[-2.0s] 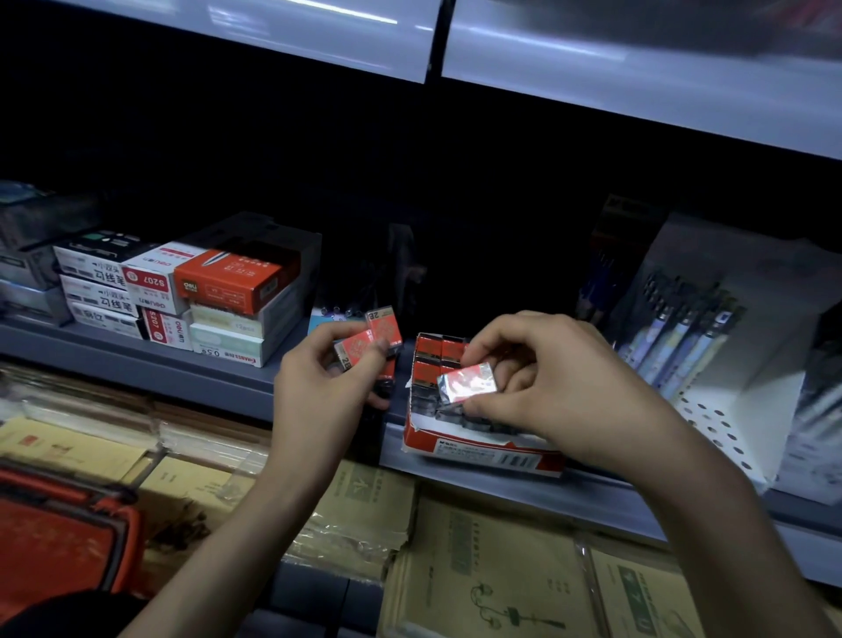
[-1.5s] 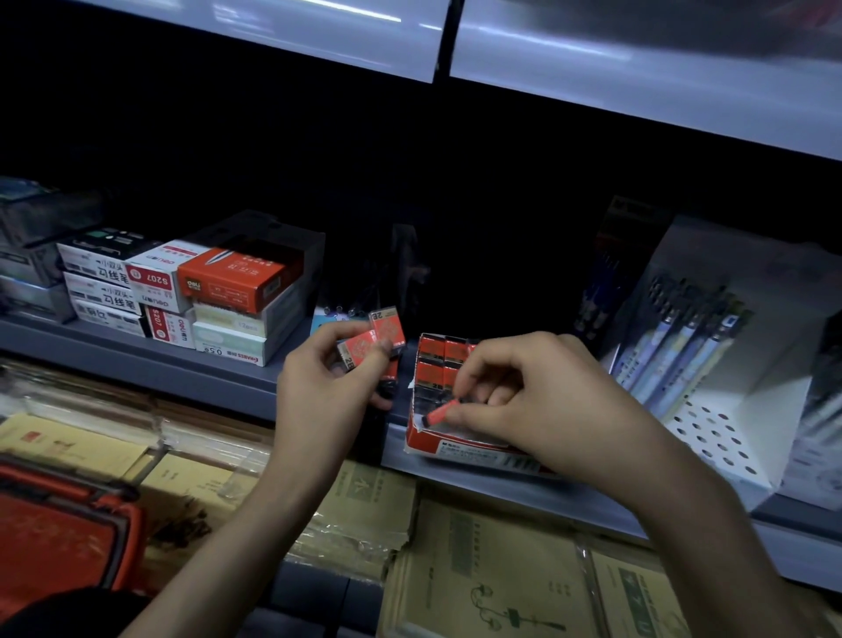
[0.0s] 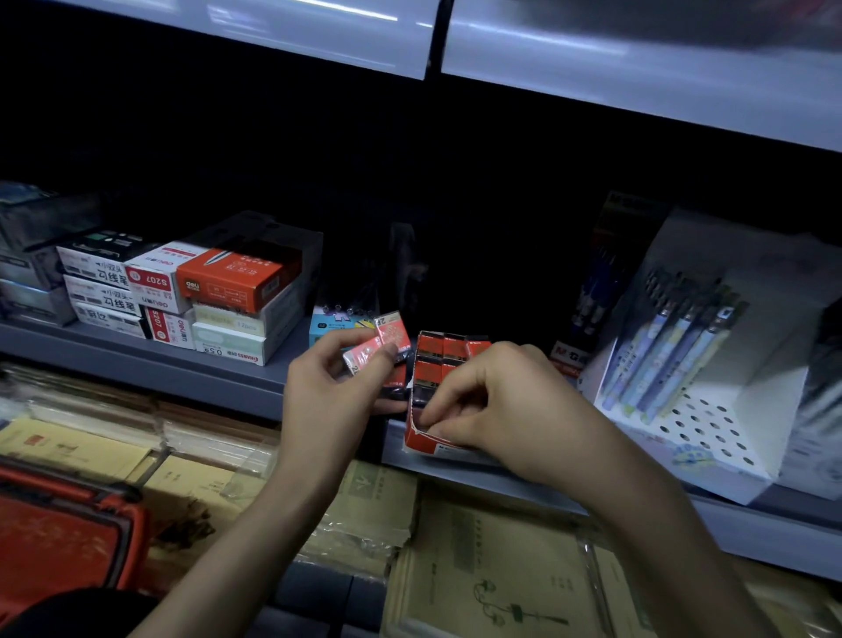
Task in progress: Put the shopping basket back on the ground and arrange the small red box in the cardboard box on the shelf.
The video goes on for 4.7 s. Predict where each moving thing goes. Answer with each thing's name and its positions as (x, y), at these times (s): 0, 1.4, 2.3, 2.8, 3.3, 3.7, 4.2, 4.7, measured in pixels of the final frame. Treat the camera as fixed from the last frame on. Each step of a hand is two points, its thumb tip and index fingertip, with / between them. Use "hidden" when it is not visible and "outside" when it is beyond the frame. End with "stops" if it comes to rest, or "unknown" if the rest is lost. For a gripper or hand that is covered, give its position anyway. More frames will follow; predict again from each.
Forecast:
small red box: (392, 333) (455, 368) (464, 380) (448, 403) (430, 407) (428, 412) (427, 414) (424, 419)
small red box: (364, 355) (366, 332) (373, 337) (372, 339) (371, 338) (380, 330) (380, 340) (385, 344)
small red box: (393, 379) (389, 357) (391, 363) (391, 366) (392, 365) (399, 364) (398, 373) (403, 379)
left hand: (393, 350)/(388, 339) (383, 344)/(385, 315) (387, 347)/(391, 321) (387, 349)/(389, 322) (388, 347)/(390, 320) (398, 345)/(398, 310) (395, 352)/(396, 321) (402, 355)/(403, 325)
right hand: (428, 428)/(421, 425) (463, 368)/(460, 346) (483, 378)/(473, 369) (467, 390)/(461, 371) (433, 405)/(429, 382) (429, 408)/(433, 393) (424, 406)/(424, 398) (423, 411)/(426, 411)

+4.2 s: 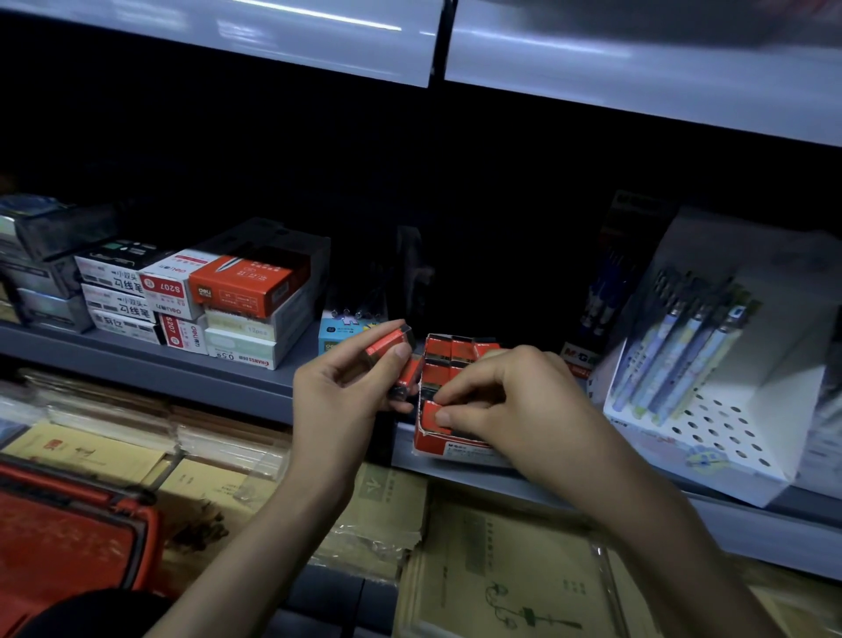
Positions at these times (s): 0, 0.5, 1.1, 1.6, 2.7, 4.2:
small red box: (388, 343) (394, 347) (411, 332) (451, 333) (439, 408) (437, 411)
small red box: (407, 376) (412, 382) (419, 376) (400, 347) (414, 369) (420, 356)
left hand: (403, 355)/(404, 325) (410, 358)/(410, 329) (414, 357)/(425, 315) (403, 348)/(397, 307) (409, 367)/(416, 341) (423, 365)/(429, 324)
right hand: (433, 409)/(433, 401) (431, 414)/(435, 414) (436, 342)/(437, 306) (475, 325)/(472, 310) (448, 391)/(449, 387) (444, 351)/(450, 334)

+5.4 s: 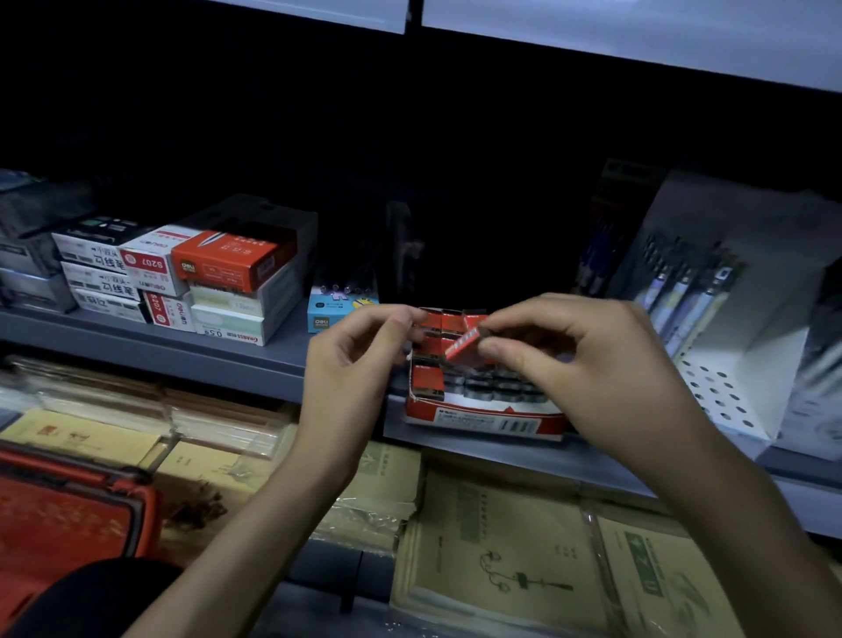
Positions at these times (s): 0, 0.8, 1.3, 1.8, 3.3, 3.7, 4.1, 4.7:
small red box: (466, 343) (455, 395) (455, 393) (455, 393) (455, 393) (455, 393) (455, 393) hidden
small red box: hidden (480, 326) (480, 326) (483, 327) (499, 330) (489, 330) (468, 366) (471, 376)
left hand: (398, 319)/(424, 323) (433, 365)/(439, 333) (430, 364)/(439, 333) (413, 349)/(427, 330) (436, 366)/(442, 362) (434, 365)/(441, 363) (398, 350)/(422, 340) (399, 370)/(426, 348)
right hand: (488, 345)/(478, 328) (458, 413)/(454, 401) (479, 369)/(467, 369) (477, 330)/(493, 324) (494, 319)/(479, 302) (494, 334)/(491, 312) (479, 368)/(484, 363) (488, 396)/(480, 354)

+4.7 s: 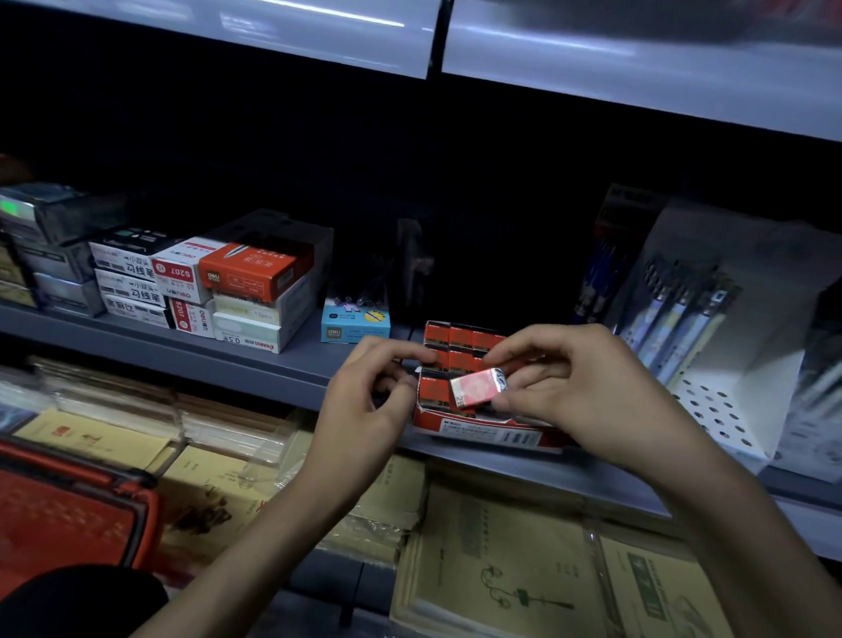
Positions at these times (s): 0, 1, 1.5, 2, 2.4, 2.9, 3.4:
small red box: (478, 387) (464, 400) (467, 380) stops
left hand: (407, 380)/(435, 360) (455, 420)/(455, 385) (447, 407)/(443, 379) (445, 402)/(444, 362) (451, 421)/(454, 369) (459, 419)/(456, 376) (450, 417)/(445, 372)
right hand: (493, 406)/(486, 367) (464, 382)/(461, 384) (516, 415)/(510, 419) (519, 423)/(515, 415) (517, 412)/(522, 394) (487, 406)/(501, 406) (497, 423)/(507, 421)

